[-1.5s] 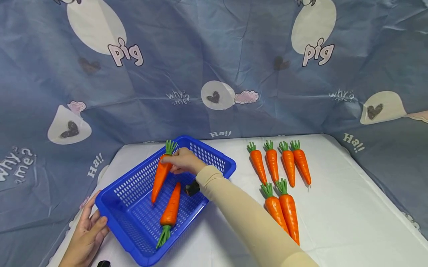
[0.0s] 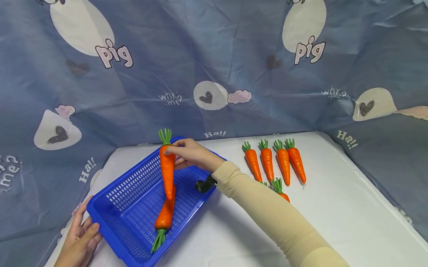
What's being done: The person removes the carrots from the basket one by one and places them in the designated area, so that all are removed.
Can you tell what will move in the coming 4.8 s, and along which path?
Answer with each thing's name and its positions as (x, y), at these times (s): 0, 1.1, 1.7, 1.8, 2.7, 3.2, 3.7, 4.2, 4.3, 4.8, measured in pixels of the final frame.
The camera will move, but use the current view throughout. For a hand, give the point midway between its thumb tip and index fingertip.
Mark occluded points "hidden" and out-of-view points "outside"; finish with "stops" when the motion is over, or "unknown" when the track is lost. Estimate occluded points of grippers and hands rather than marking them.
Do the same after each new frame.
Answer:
orange toy carrot: (168, 167) (196, 164) (211, 165) (214, 164) (241, 171) (254, 176) (262, 181) (272, 188) (274, 189) (281, 195)
right hand: (162, 152) (188, 151) (202, 151) (205, 150) (234, 155) (247, 159) (255, 164) (266, 169) (267, 171) (275, 175)

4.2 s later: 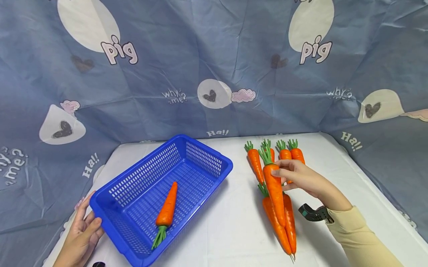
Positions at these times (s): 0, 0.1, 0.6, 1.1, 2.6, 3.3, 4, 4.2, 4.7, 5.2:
orange toy carrot: (274, 188) (276, 189) (284, 195) (291, 200) (305, 221) (300, 216) stops
right hand: (268, 169) (270, 171) (277, 175) (284, 181) (296, 204) (293, 199) (295, 200) (297, 200) (298, 199) (300, 193)

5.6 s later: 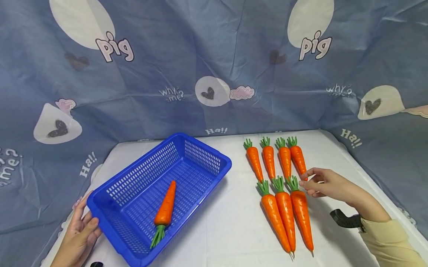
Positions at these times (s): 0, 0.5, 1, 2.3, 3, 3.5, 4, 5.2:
right hand: (296, 182) (274, 170) (256, 163) (199, 158) (167, 174) (157, 190) (156, 200) (164, 200)

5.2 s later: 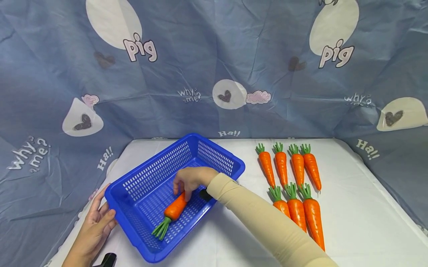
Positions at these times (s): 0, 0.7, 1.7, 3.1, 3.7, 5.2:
orange toy carrot: (179, 205) (187, 195) (187, 192) stops
right hand: (177, 198) (186, 192) (184, 190) (179, 192) stops

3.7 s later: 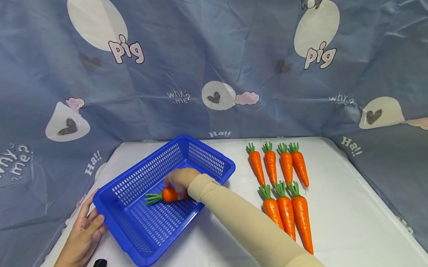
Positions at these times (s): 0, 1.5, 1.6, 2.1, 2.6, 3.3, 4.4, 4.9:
orange toy carrot: (177, 195) (178, 193) (178, 191) (172, 190) (169, 188) (176, 173) (207, 163) (232, 163)
right hand: (170, 195) (171, 193) (170, 193) (163, 188) (160, 184) (170, 169) (200, 158) (225, 157)

